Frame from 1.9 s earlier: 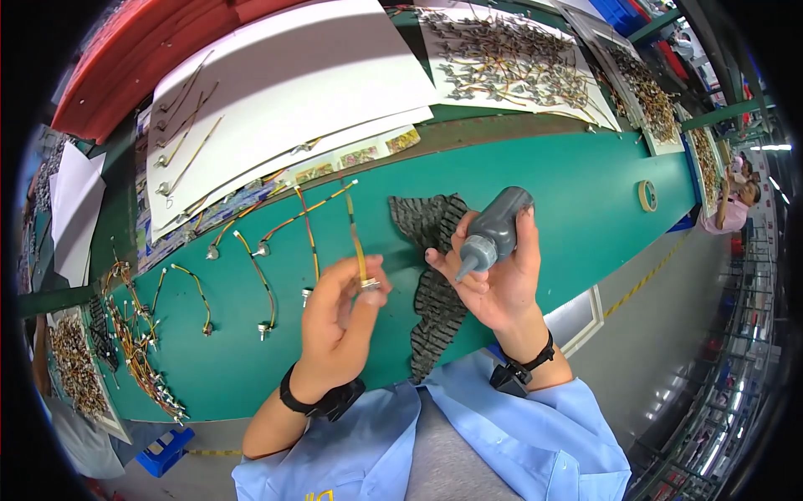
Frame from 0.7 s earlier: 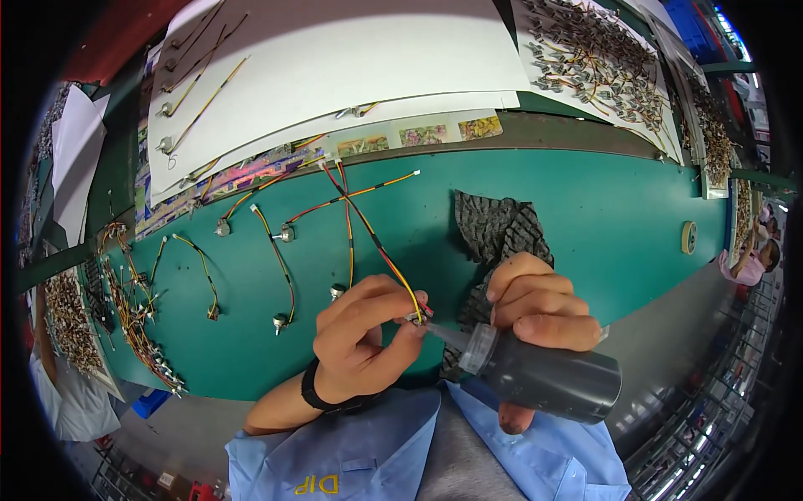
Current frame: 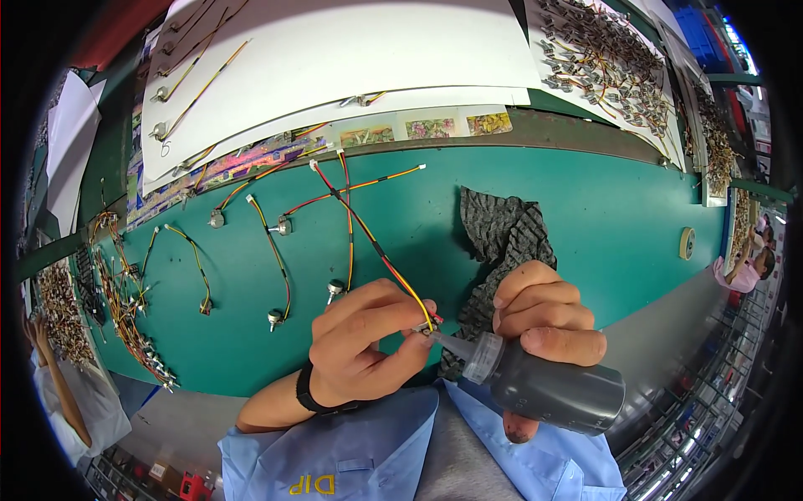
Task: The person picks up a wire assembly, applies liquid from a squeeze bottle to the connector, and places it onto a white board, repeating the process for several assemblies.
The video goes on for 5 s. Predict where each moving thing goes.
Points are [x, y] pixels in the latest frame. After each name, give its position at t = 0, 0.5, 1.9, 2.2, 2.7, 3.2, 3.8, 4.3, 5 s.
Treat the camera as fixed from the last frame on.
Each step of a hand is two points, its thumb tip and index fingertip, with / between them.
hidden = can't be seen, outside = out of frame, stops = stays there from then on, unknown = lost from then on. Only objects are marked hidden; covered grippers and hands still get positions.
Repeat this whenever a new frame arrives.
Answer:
dark squeeze bottle: [542, 382] [545, 382] [549, 379] [550, 379] [552, 379] [550, 376] [565, 356] [553, 358] [573, 357]
wire assembly with metal potentiometer: [374, 244] [377, 243] [374, 249] [378, 251] [378, 254] [378, 244] [404, 246] stops
left hand: [425, 330]/[427, 309] [426, 333]/[426, 310] [422, 333]/[421, 315] [421, 337]/[415, 316] [419, 339]/[411, 316] [415, 339]/[409, 315] [410, 335]/[412, 302] stops

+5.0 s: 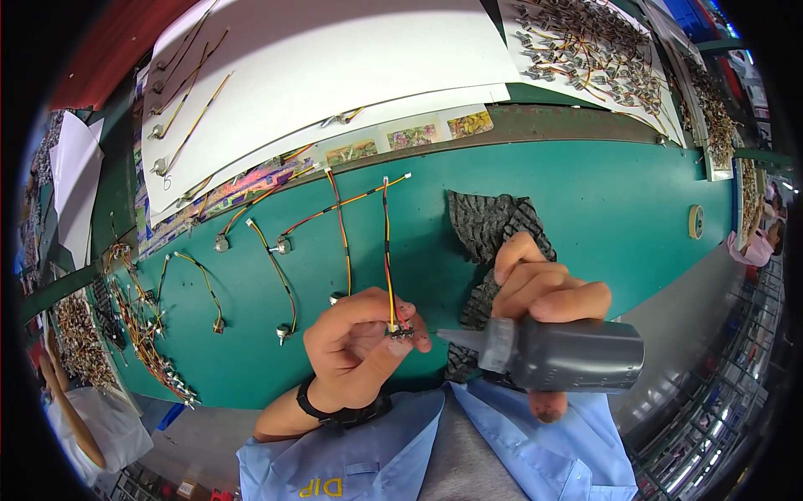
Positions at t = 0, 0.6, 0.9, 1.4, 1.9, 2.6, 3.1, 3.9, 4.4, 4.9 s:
dark squeeze bottle: [563, 354] [536, 355] [533, 359] [534, 355] [542, 347] [598, 311] [578, 292] [583, 292] [564, 314] [536, 308]
wire assembly with metal potentiometer: [388, 257] [380, 252] [380, 252] [382, 252] [384, 252] [163, 118] [191, 20] stops
left hand: [405, 339]/[402, 311] [404, 336]/[397, 310] [402, 335]/[395, 308] [404, 337]/[399, 307] [406, 337]/[399, 307] [175, 243]/[167, 203] [158, 49]/[165, 40] [56, 261]/[62, 228] [170, 342]/[161, 335] [141, 350]/[134, 342]
right hand: [520, 436]/[541, 307] [497, 439]/[528, 306] [495, 441]/[529, 311] [492, 436]/[528, 303] [501, 430]/[537, 296] [600, 372]/[594, 241] [565, 346]/[563, 222] [575, 332]/[568, 217] [553, 356]/[546, 237] [520, 343]/[521, 246]

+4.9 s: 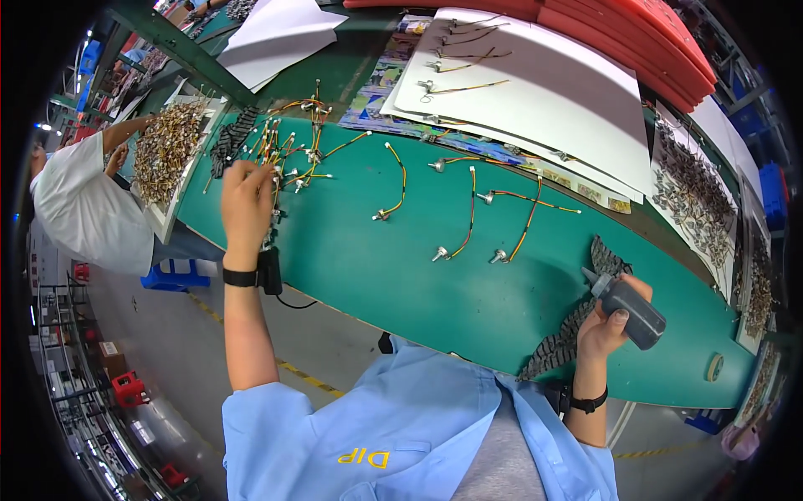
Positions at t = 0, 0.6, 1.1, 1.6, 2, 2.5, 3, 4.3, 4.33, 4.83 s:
dark squeeze bottle: [630, 309] [632, 342] [648, 353] [638, 358] [633, 355] [620, 333] [625, 323] [646, 334] [653, 334] [642, 266]
wire assembly with metal potentiometer: [271, 167] [517, 332] [562, 312] [547, 317] [554, 286] [581, 260] [587, 241] [601, 251] [605, 243] [573, 219]
left hand: [268, 181]/[271, 169] [490, 354]/[510, 349] [531, 323]/[543, 307] [529, 318]/[541, 314] [533, 320]/[550, 321] [545, 282]/[557, 266] [541, 302]/[550, 276] [582, 285]/[591, 278] [582, 280]/[592, 273] [569, 273]/[579, 258]
right hand: [624, 316]/[628, 277] [621, 349]/[631, 306] [646, 359]/[648, 326] [623, 354]/[641, 330] [621, 363]/[626, 326] [628, 353]/[588, 300] [640, 348]/[602, 296] [623, 335]/[631, 315] [632, 336]/[638, 313] [623, 297]/[623, 233]

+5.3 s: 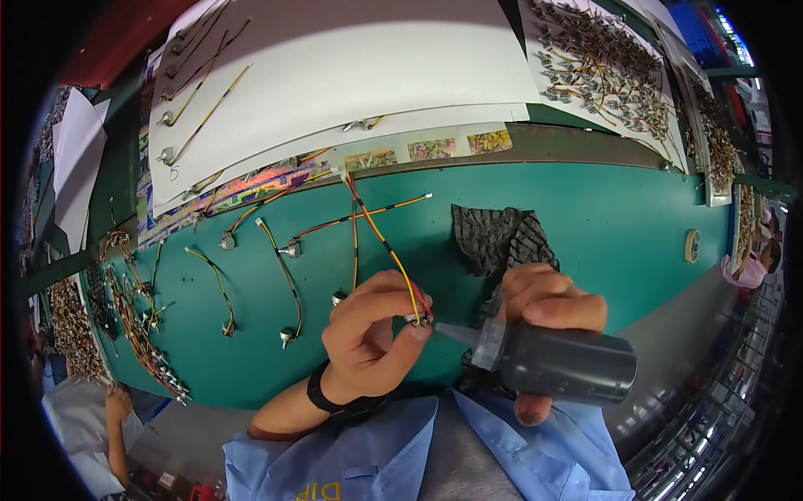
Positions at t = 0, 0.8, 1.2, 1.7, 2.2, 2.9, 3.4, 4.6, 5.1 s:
right hand: [516, 435]/[536, 308] [490, 437]/[516, 315] [491, 437]/[523, 316] [490, 439]/[523, 316] [491, 436]/[526, 314] [492, 434]/[514, 317] [490, 431]/[519, 316] [491, 420]/[527, 303] [485, 411]/[521, 300]

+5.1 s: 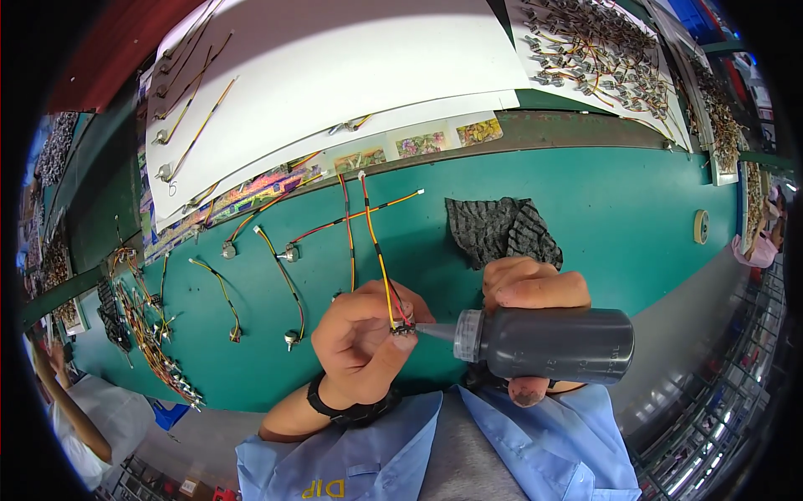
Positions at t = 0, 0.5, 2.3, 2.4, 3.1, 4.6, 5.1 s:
dark squeeze bottle: [546, 343] [560, 335] [575, 311] [567, 314] [507, 328] [518, 338] [515, 344]
wire assembly with metal potentiometer: [376, 248] [375, 248] [176, 98] [168, 84] [207, 38] hidden [158, 84]
wire assembly with metal potentiometer: [351, 240] [351, 240] [351, 240] [351, 240] [351, 240] [361, 249] [502, 274]
left hand: [409, 337]/[397, 309] [409, 334]/[399, 308] [150, 173]/[150, 144] [137, 160]/[140, 133] [171, 79]/[180, 65] [340, 317]/[341, 305] [475, 326]/[479, 305]
right hand: [483, 410]/[513, 296] [541, 434]/[548, 282] [554, 321]/[581, 263] [541, 326]/[576, 271] [478, 331]/[510, 298] [486, 344]/[513, 309] [489, 350]/[514, 315]

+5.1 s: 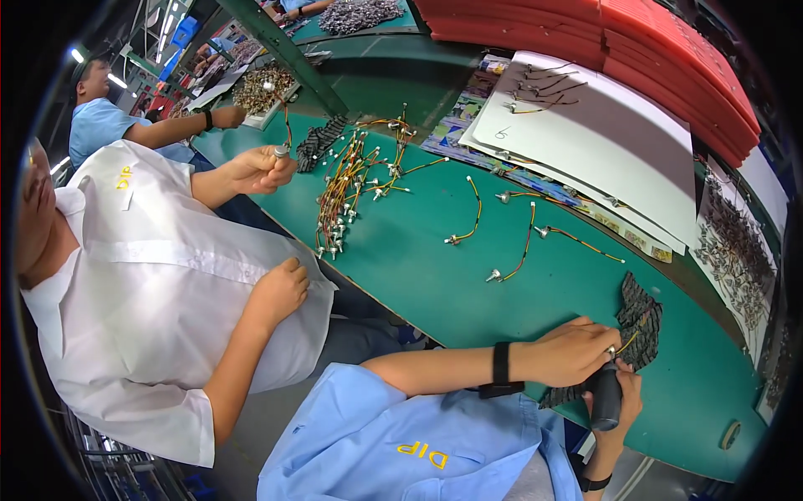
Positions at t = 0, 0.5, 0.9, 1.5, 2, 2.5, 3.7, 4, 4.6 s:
dark squeeze bottle: [606, 395] [603, 416] [652, 408] [677, 354] [667, 353] [683, 341] [676, 336] stops
wire assembly with metal potentiometer: [632, 336] [640, 324] [644, 325] [633, 282] [619, 284] [623, 274] [603, 292] stops
wire assembly with metal potentiometer: [393, 189] [393, 189] [393, 189] [393, 189] [393, 189] [393, 189] [393, 189] [393, 192] [431, 180]
left hand: [604, 355]/[615, 342] [611, 349]/[614, 345] [617, 347]/[622, 342] [614, 323]/[623, 311] [602, 334]/[614, 318] [601, 322]/[610, 311] [377, 207]/[377, 192] [382, 205]/[383, 195] [416, 212]/[420, 203]
right hand: [586, 391]/[621, 369] [579, 417]/[613, 393] [633, 416]/[662, 379] [662, 379]/[684, 327] [641, 395]/[668, 329] [671, 371]/[685, 321] [677, 331]/[680, 308] [673, 330]/[677, 307] [670, 331]/[674, 306]

